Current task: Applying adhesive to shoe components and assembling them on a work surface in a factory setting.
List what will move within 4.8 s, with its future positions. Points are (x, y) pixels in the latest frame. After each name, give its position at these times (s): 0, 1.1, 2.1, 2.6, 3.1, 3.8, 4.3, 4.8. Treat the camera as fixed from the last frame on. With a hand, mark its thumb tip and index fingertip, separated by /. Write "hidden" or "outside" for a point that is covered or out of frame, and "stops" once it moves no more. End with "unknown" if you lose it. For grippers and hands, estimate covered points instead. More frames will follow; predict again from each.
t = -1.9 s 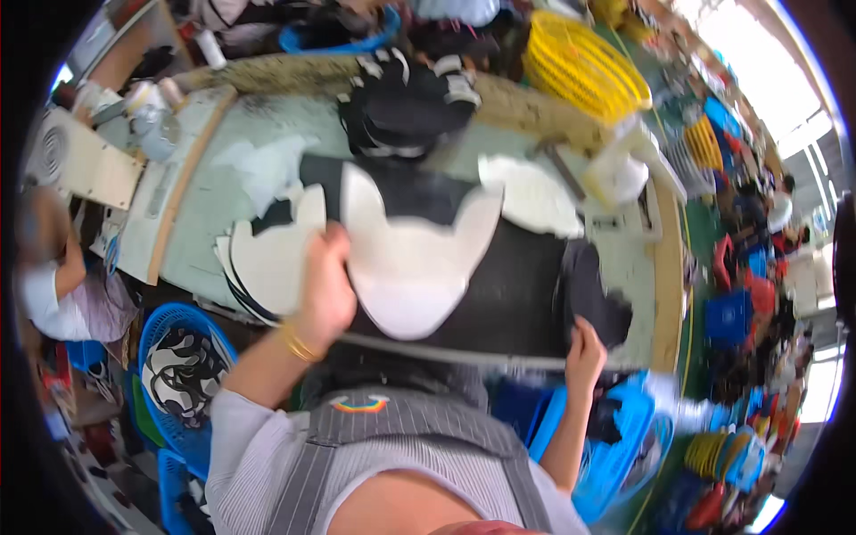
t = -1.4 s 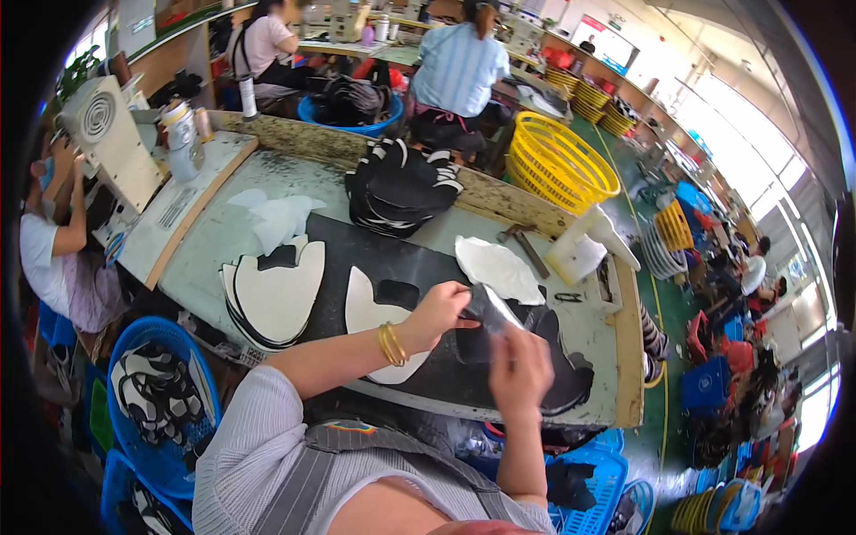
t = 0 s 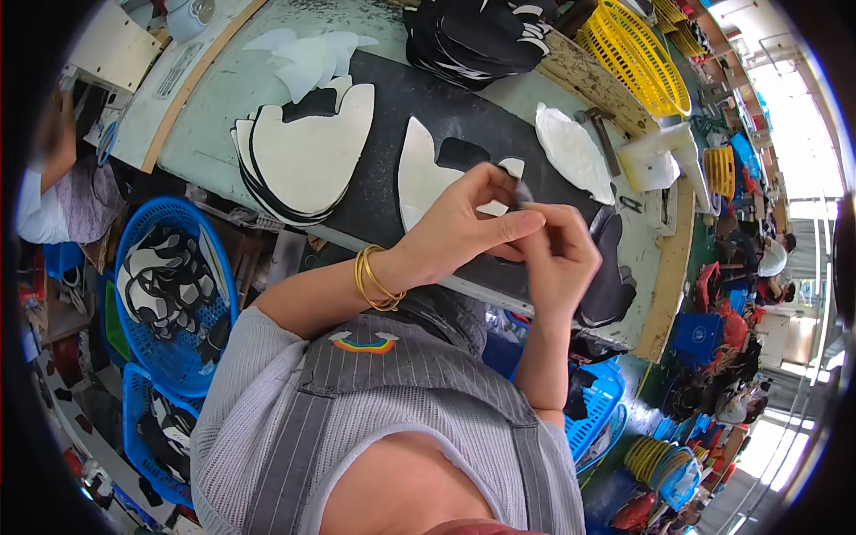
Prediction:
black fabric lining piece: (523, 197) (541, 243) (460, 195) (459, 189) (471, 193) (468, 194) (446, 195) (434, 191)
clear backing film: (524, 201) (516, 342) hidden hidden hidden hidden hidden hidden
left hand: (527, 198)/(524, 203) (531, 229)/(539, 224) (419, 161)/(419, 163) (416, 168)/(402, 159) (441, 181)/(451, 157) (399, 205)/(425, 195) (422, 176)/(423, 170) (326, 211)/(320, 186)
right hand: (526, 219)/(530, 210) (546, 346)/(550, 340) (504, 202)/(502, 213) (496, 209)/(508, 226) (497, 208)/(508, 217) (500, 247)/(485, 211) (447, 234)/(438, 195) (425, 237)/(419, 236)

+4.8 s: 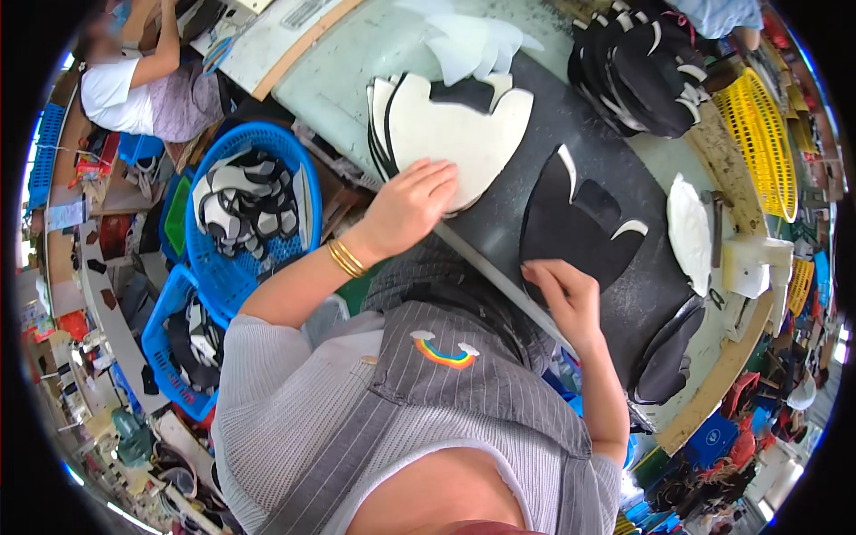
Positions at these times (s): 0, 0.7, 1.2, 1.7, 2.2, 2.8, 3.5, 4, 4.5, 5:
black fabric lining piece: (572, 243) (564, 208) (564, 208) hidden hidden hidden hidden hidden hidden hidden
white U-shaped shoe upper: (455, 144) (462, 127) (580, 249) (571, 267) stops
thin white adhesive sheet: (689, 233) (689, 233) (689, 233) (689, 233) (684, 225) (683, 224) (697, 264) (640, 251) (608, 292) (599, 264)
left hand: (449, 206)/(452, 180) (412, 130)/(417, 123) (561, 311)/(577, 300) (672, 246)/(681, 237) (656, 251)/(662, 243) (664, 251)/(661, 245) (683, 294)/(690, 266) (626, 246)/(627, 244) (612, 270)/(616, 261) (588, 252)/(599, 238)
right hand: (538, 273)/(532, 268) (483, 182)/(492, 168) (668, 258)/(668, 256) (687, 260)/(684, 258) (671, 237)/(673, 237) (675, 240)/(677, 235) (686, 277)/(686, 270) (640, 264)/(638, 264) (615, 295)/(622, 298) (525, 418)/(526, 418)

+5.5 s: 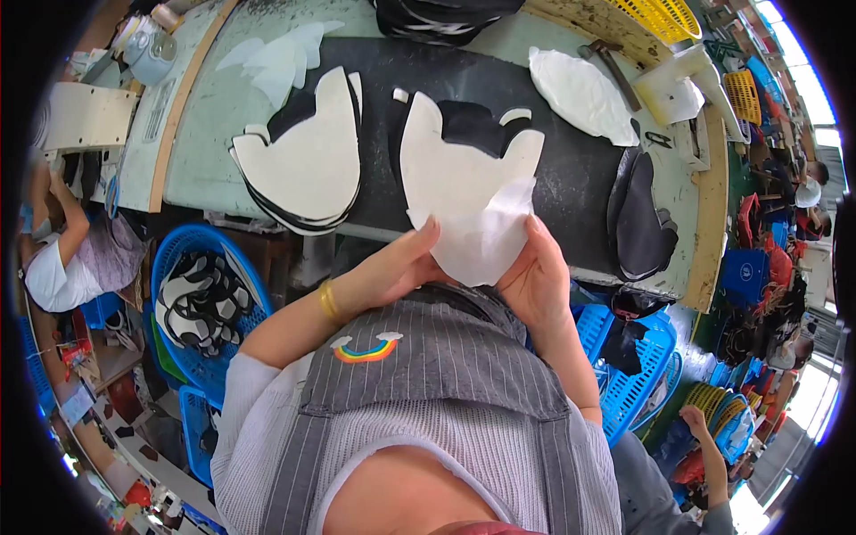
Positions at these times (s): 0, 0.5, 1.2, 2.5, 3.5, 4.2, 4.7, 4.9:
thin white adhesive sheet: (479, 237) (469, 195) (452, 212) stops
translucent half-moon toe stiffener: (241, 55) (241, 55) (241, 55) (241, 55) (241, 55) (252, 52) (245, 58) (243, 28)
bunch of translucent toe stiffeners: (286, 60) (286, 60) (286, 60) (286, 60) (286, 60) (309, 60) (280, 73) (283, 47)
left hand: (459, 245)/(469, 253) (437, 177)/(434, 163) (461, 254)/(466, 214) (430, 239)/(428, 183) (286, 75)/(286, 69) (250, 57)/(231, 55) (235, 66)/(226, 65) (223, 40)/(221, 47)
right hand: (535, 218)/(501, 201) (510, 202)/(507, 197) (485, 210)/(485, 212) (449, 307)/(435, 252) (488, 168)/(486, 162) (320, 32)/(365, 10) (293, 51)/(315, 25) (304, 21)/(324, 4)

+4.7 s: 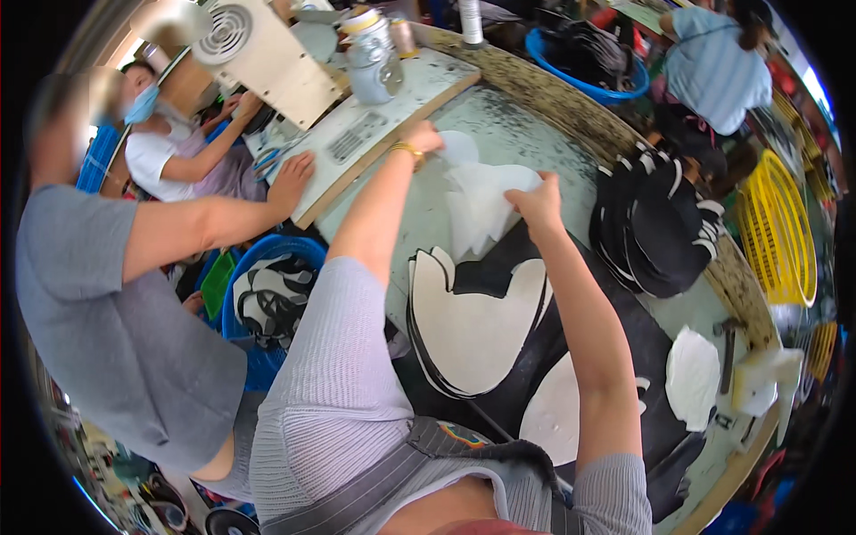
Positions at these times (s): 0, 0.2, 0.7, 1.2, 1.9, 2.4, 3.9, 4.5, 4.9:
translucent half-moon toe stiffener: (456, 147) (476, 130) (645, 247) (638, 420) (590, 447) (547, 439) hidden (555, 472) (555, 472)
bunch of translucent toe stiffeners: (484, 201) (510, 199) (681, 455) (741, 435) (714, 420) stops
black fabric lining piece: (662, 482) (662, 482) (662, 482) (662, 482) (662, 482) (662, 482) (654, 463) (617, 433) (578, 407)
left hand: (444, 149)/(435, 137) (452, 125)/(446, 130) (600, 213)/(606, 200) (593, 402)/(607, 408) (559, 426)/(585, 412) (534, 411)/(540, 399) (652, 456)/(656, 458) (608, 447)/(617, 442) (606, 460)/(585, 451)
right hand: (507, 192)/(536, 176) (541, 194)/(562, 178) (692, 482)/(708, 460) (727, 455)/(727, 452) (616, 442)/(621, 434) (558, 451)/(581, 432) (645, 495)/(661, 494) (625, 454)/(633, 450) (625, 458)/(626, 455)

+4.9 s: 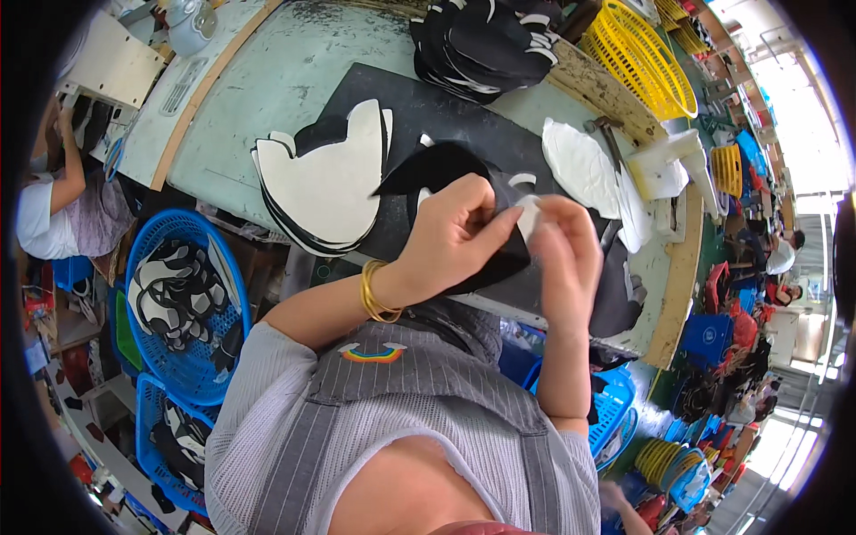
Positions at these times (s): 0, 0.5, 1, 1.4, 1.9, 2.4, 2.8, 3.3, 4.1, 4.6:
black fabric lining piece: (461, 201) (492, 232) (557, 259) (498, 286) (466, 238) (460, 244) (472, 243) (471, 246) (459, 243) (466, 242)
clear backing film: (526, 217) (502, 270) (531, 347) hidden hidden hidden hidden hidden hidden hidden
left hand: (518, 225)/(490, 226) (492, 218)/(495, 231) (544, 319)/(556, 309) (452, 269)/(475, 301) (435, 198)/(435, 188) (434, 199)/(429, 176) (445, 281)/(457, 243) (412, 265)/(447, 246) (447, 197)/(457, 187) (442, 238)/(454, 185)
right hand: (541, 218)/(538, 215) (513, 263)/(517, 257) (562, 352)/(533, 335) (567, 275)/(529, 245) (511, 243)/(508, 239) (506, 245)/(506, 243) (515, 237)/(528, 224) (521, 243)/(527, 238) (465, 240)/(461, 209) (542, 270)/(538, 251)

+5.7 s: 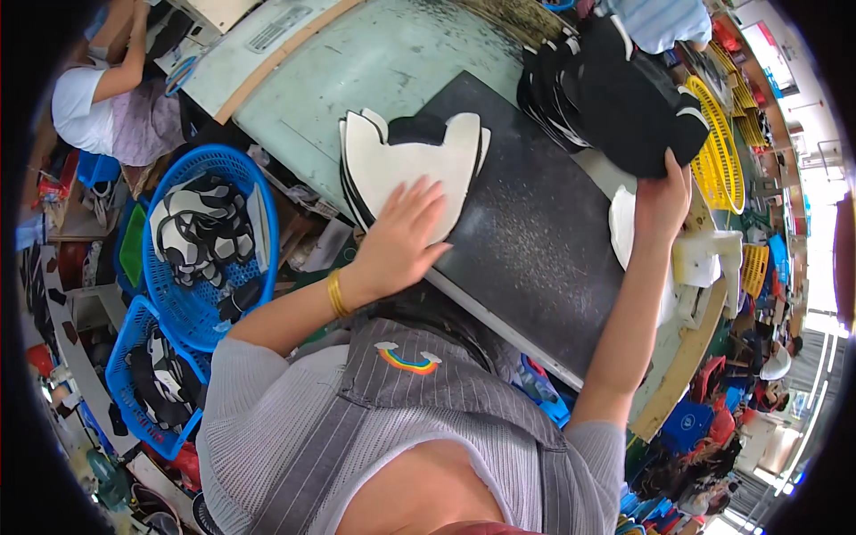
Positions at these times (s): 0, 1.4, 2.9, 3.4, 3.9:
white U-shaped shoe upper: (412, 174) (516, 252) (507, 272) stops
thin white adhesive sheet: (622, 227) (622, 227) (611, 217) (639, 228) (576, 224)
left hand: (442, 248)/(450, 211) (520, 289)/(529, 268) (595, 228)/(603, 220) (635, 248)/(632, 247) (574, 220)/(582, 216)
right hand: (674, 151)/(675, 130) (643, 301)/(643, 301) (646, 234)/(647, 234) (637, 269)/(641, 263) (576, 244)/(596, 231)

